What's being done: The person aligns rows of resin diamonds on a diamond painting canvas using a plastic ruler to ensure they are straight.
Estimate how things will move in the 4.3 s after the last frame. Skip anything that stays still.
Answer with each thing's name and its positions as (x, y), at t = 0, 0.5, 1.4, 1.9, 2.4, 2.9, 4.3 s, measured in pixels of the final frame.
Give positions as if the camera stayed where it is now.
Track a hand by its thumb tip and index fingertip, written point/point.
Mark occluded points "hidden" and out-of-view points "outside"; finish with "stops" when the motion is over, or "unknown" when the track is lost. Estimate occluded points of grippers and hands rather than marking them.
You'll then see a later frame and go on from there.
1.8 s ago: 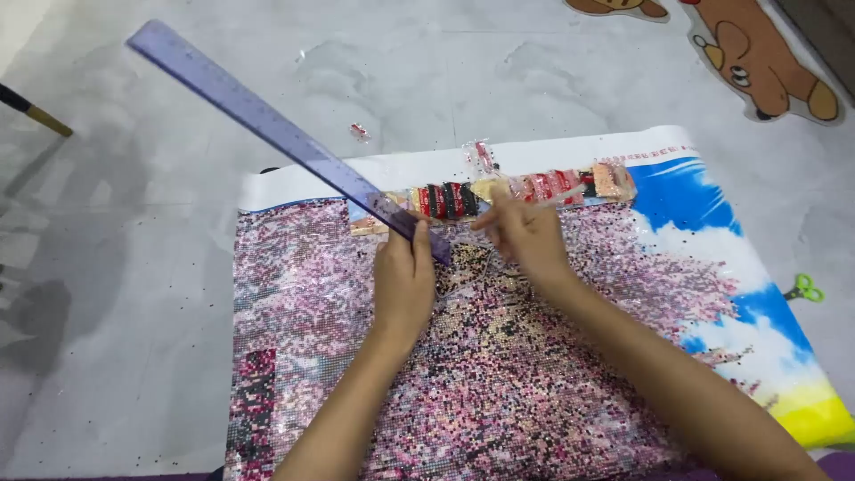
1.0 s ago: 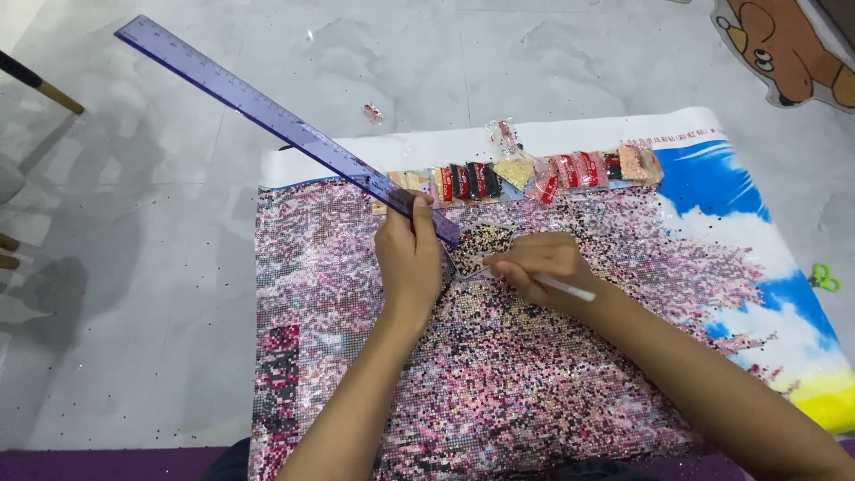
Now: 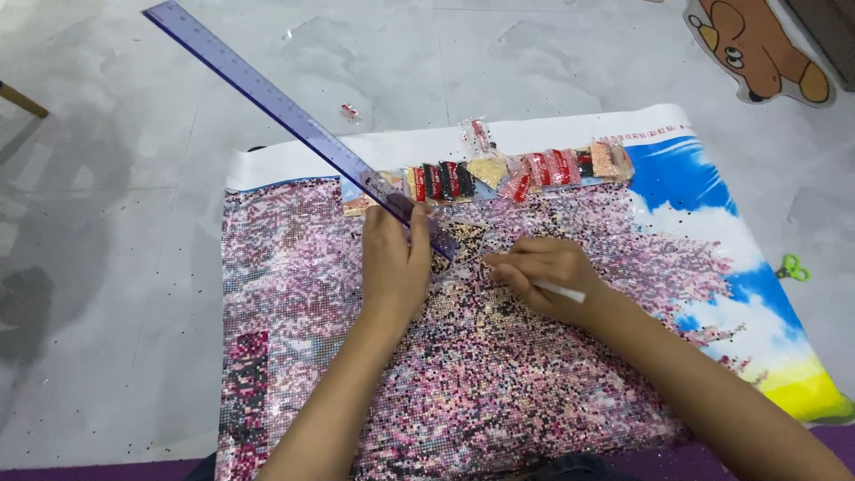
translucent purple plastic ruler: (301, 128) (350, 143) (329, 139) (334, 139) (324, 134) (257, 112) (246, 110)
white diamond painting pen: (534, 281) (598, 208) (545, 249) (670, 260) (610, 318) (743, 310) (773, 328)
left hand: (420, 210)/(428, 215) (433, 222)/(445, 231) (424, 216)/(441, 227) (428, 216)/(442, 226) (426, 213)/(441, 221) (396, 194)/(407, 175) (290, 221)/(269, 227)
right hand: (504, 261)/(488, 261) (575, 184)/(534, 200) (515, 225)/(495, 201) (615, 221)/(602, 224) (565, 318)/(566, 278) (684, 296)/(694, 284) (753, 287)/(733, 294)

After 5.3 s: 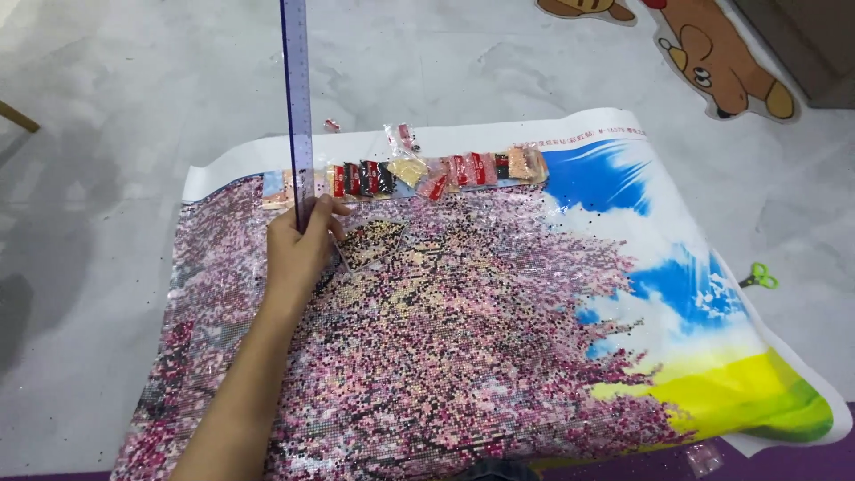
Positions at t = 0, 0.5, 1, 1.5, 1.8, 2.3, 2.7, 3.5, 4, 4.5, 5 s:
translucent purple plastic ruler: (298, 100) (294, 107) (358, 115) (458, 166) (381, 102) (320, 126) (340, 126) (345, 133) (389, 143) (406, 151) (408, 153)
white diamond painting pen: hidden hidden hidden (623, 244) (547, 226) (489, 240) (498, 228) (507, 219) (516, 246) (495, 277) (505, 253)
left hand: (325, 197)/(347, 213) (329, 206)/(343, 220) (354, 229)/(350, 231) (415, 281)/(396, 229) (392, 207)/(403, 206) (413, 212)/(424, 220) (420, 214)/(427, 229) (425, 220)/(430, 238) (454, 245)/(456, 257) stops

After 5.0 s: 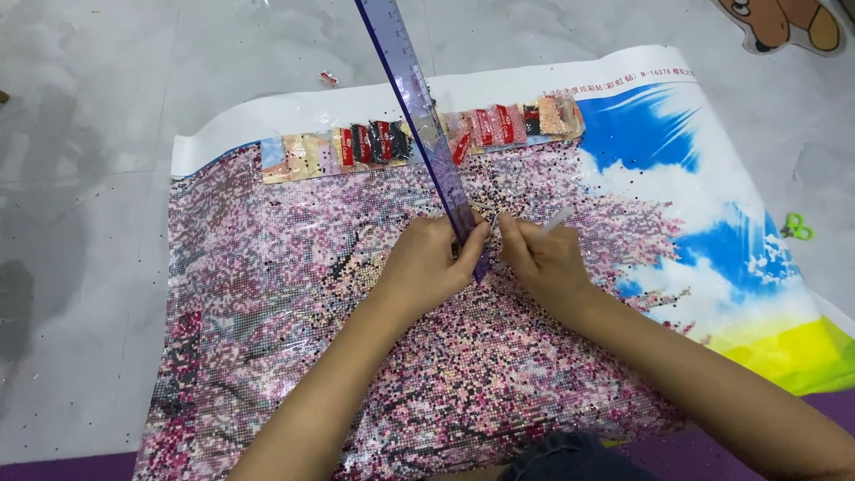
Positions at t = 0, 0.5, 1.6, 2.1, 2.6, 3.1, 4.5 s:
translucent purple plastic ruler: (423, 120) (408, 116) (297, 92) (307, 97) (336, 96) (397, 110) (410, 104)
white diamond painting pen: (537, 232) (537, 241) (495, 194) (491, 196) (565, 199) (563, 229) (523, 267)
left hand: (478, 233)/(481, 241) (478, 231)/(479, 240) (417, 175)/(429, 197) (417, 177)/(430, 198) (454, 199)/(458, 209) (480, 232)/(480, 235) (486, 246)/(485, 257)
right hand: (500, 223)/(507, 264) (502, 226)/(510, 268) (459, 179)/(471, 222) (458, 181)/(468, 225) (539, 179)/(523, 230) (524, 218)/(526, 270) (498, 244)/(514, 276)

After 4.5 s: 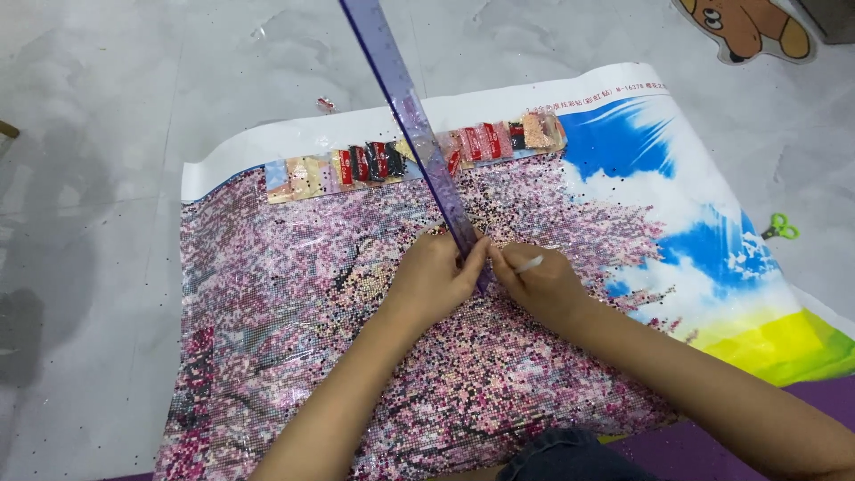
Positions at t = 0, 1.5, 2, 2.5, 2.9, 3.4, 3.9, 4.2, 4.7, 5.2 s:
translucent purple plastic ruler: (409, 123) (322, 104) (322, 106) (416, 124) (438, 127) (436, 128) (443, 127) (428, 126) (239, 147) (249, 147)
white diamond painting pen: (518, 269) (495, 207) (549, 193) (564, 233) (544, 258) (547, 249) (551, 245) (574, 233) (535, 248) (525, 247)
left hand: (482, 250)/(482, 260) (428, 200)/(437, 222) (442, 208)/(450, 227) (498, 256)/(498, 257) (497, 258)/(492, 262) (494, 258)/(489, 267) (497, 260)/(488, 273) (494, 257)/(487, 270) (407, 185)/(420, 197) (410, 186)/(424, 197)
right hand: (493, 248)/(510, 277) (465, 198)/(463, 233) (539, 170)/(513, 217) (543, 225)/(526, 267) (515, 242)/(521, 277) (523, 235)/(521, 276) (524, 234)/(521, 274) (548, 217)/(531, 258) (507, 276)/(495, 207) (501, 280)/(483, 207)

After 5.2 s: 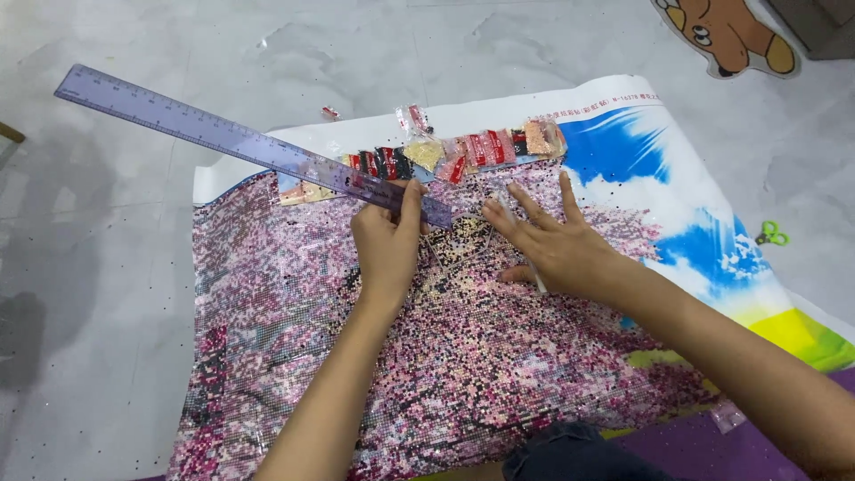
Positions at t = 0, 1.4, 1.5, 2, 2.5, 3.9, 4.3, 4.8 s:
translucent purple plastic ruler: (258, 150) (261, 144) (257, 144) (259, 138) (290, 126) (391, 130) (485, 158) (569, 147)
white diamond painting pen: (524, 246) hidden hidden (498, 196) (550, 181) (542, 261) (594, 222) (616, 207)
left hand: (413, 187)/(427, 198) (406, 181)/(429, 201) (403, 180)/(429, 199) (405, 179)/(430, 198) (432, 191)/(448, 211) (479, 228)/(478, 246) (504, 250)/(494, 276) (511, 276)/(486, 290)
right hand: (501, 278)/(483, 207) (488, 158)/(467, 197) (471, 171)/(472, 208) (466, 187)/(464, 228) (527, 162)/(509, 206) (511, 246)/(518, 276) (576, 199)/(554, 238) (606, 183)/(580, 216)

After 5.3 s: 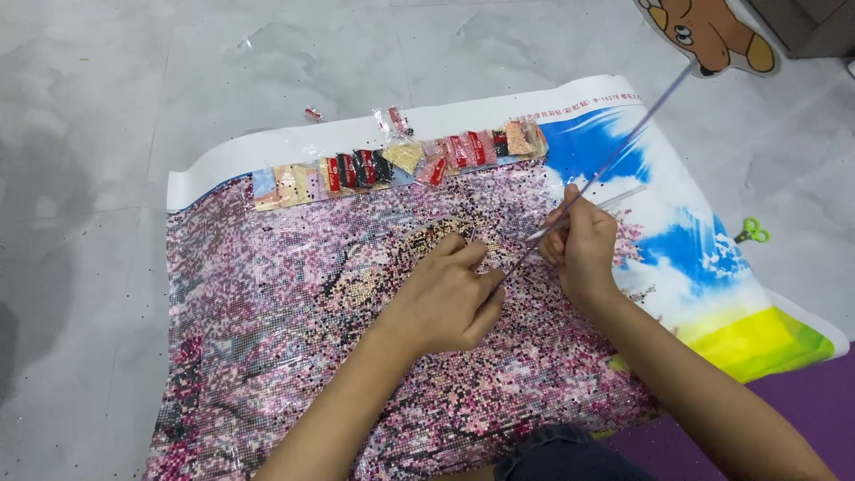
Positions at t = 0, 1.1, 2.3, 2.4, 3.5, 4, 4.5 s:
translucent purple plastic ruler: (593, 179) (305, 130) (282, 120) (288, 118) (307, 119) (323, 119) (324, 119)
white diamond painting pen: (588, 214) (526, 253) (514, 212) (512, 215) (533, 195) (502, 220) (512, 208)
left hand: (503, 295)/(480, 294) (404, 206)/(432, 222) (412, 199)/(421, 215) (413, 198)/(424, 214) (416, 204)/(426, 217) stops
right hand: (574, 188)/(552, 222) (491, 241)/(477, 214) (476, 196)/(465, 236) (475, 201)/(464, 240) (516, 173)/(486, 222) (470, 206)/(462, 242) (491, 190)/(469, 231)

